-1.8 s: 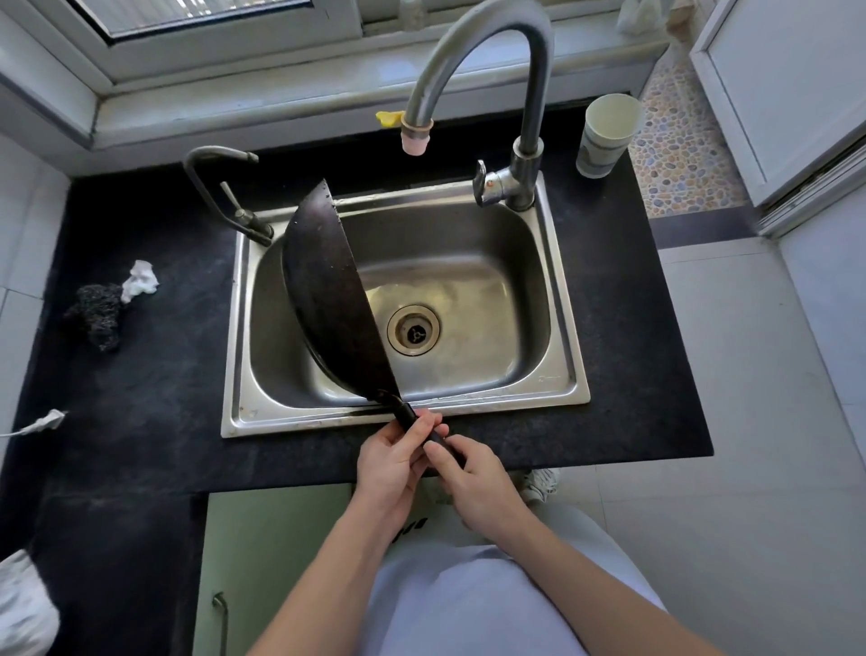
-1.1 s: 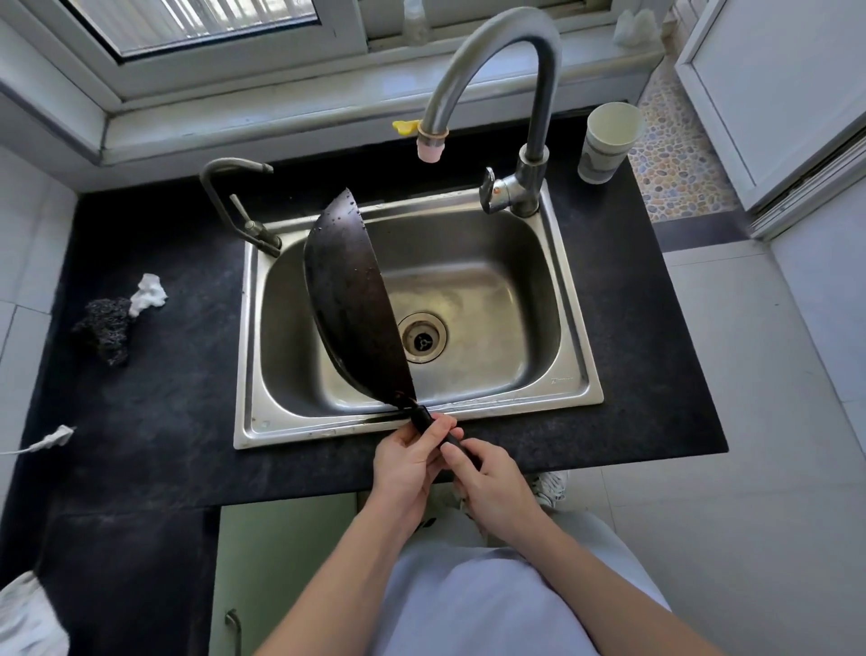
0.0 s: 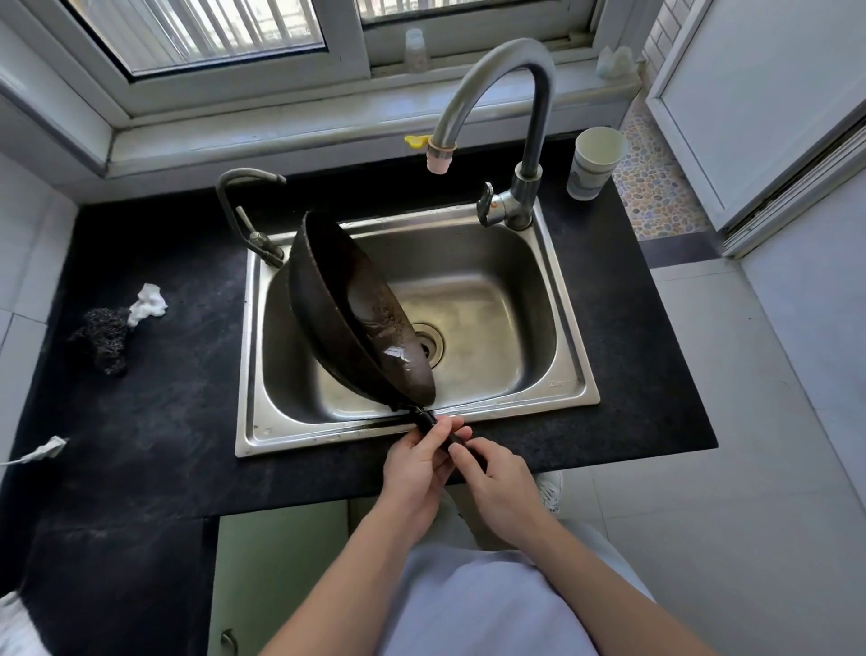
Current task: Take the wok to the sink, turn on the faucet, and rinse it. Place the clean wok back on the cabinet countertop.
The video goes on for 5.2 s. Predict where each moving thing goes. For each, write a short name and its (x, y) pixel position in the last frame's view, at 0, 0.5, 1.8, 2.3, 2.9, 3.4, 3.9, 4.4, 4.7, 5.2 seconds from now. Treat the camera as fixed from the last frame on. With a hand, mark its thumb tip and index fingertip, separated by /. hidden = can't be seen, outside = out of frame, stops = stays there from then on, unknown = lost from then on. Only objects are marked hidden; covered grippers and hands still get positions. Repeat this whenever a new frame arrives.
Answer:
dark wok with black handle: (360, 318) (362, 317) (386, 311) (314, 479) outside hidden hidden hidden hidden hidden
left hand: (449, 424)/(461, 424) (454, 423)/(463, 418) (494, 404)/(504, 398) (473, 503)/(476, 490) outside outside unknown
right hand: (451, 446)/(452, 468) (444, 464)/(459, 461) (482, 444)/(511, 477) (495, 558)/(542, 575) outside outside unknown

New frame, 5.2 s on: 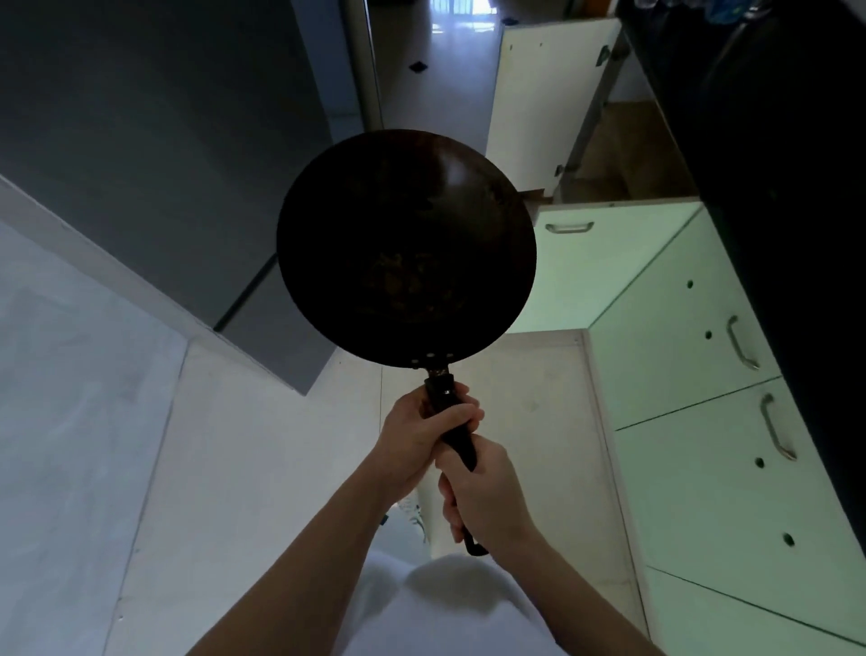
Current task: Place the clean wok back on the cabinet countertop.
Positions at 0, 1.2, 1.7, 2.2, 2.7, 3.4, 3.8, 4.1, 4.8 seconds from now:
dark wok with black handle: (407, 253) outside outside outside outside outside (830, 4) (835, 8) (833, 13)
left hand: (473, 414)/(470, 399) (482, 104)/(482, 111) (512, 58)/(514, 62) (552, 33)/(557, 43) (646, 26)/(651, 41) (722, 38)/(722, 53) (732, 44)/(733, 57) (739, 45)/(740, 58) (743, 48)/(741, 63)
right hand: (442, 451)/(442, 478) (463, 119)/(460, 132) (488, 67)/(480, 82) (527, 31)/(513, 40) (621, 27)/(606, 28) (697, 33)/(682, 35) (709, 36)/(697, 30) (716, 37)/(702, 32) (721, 39)/(704, 39)

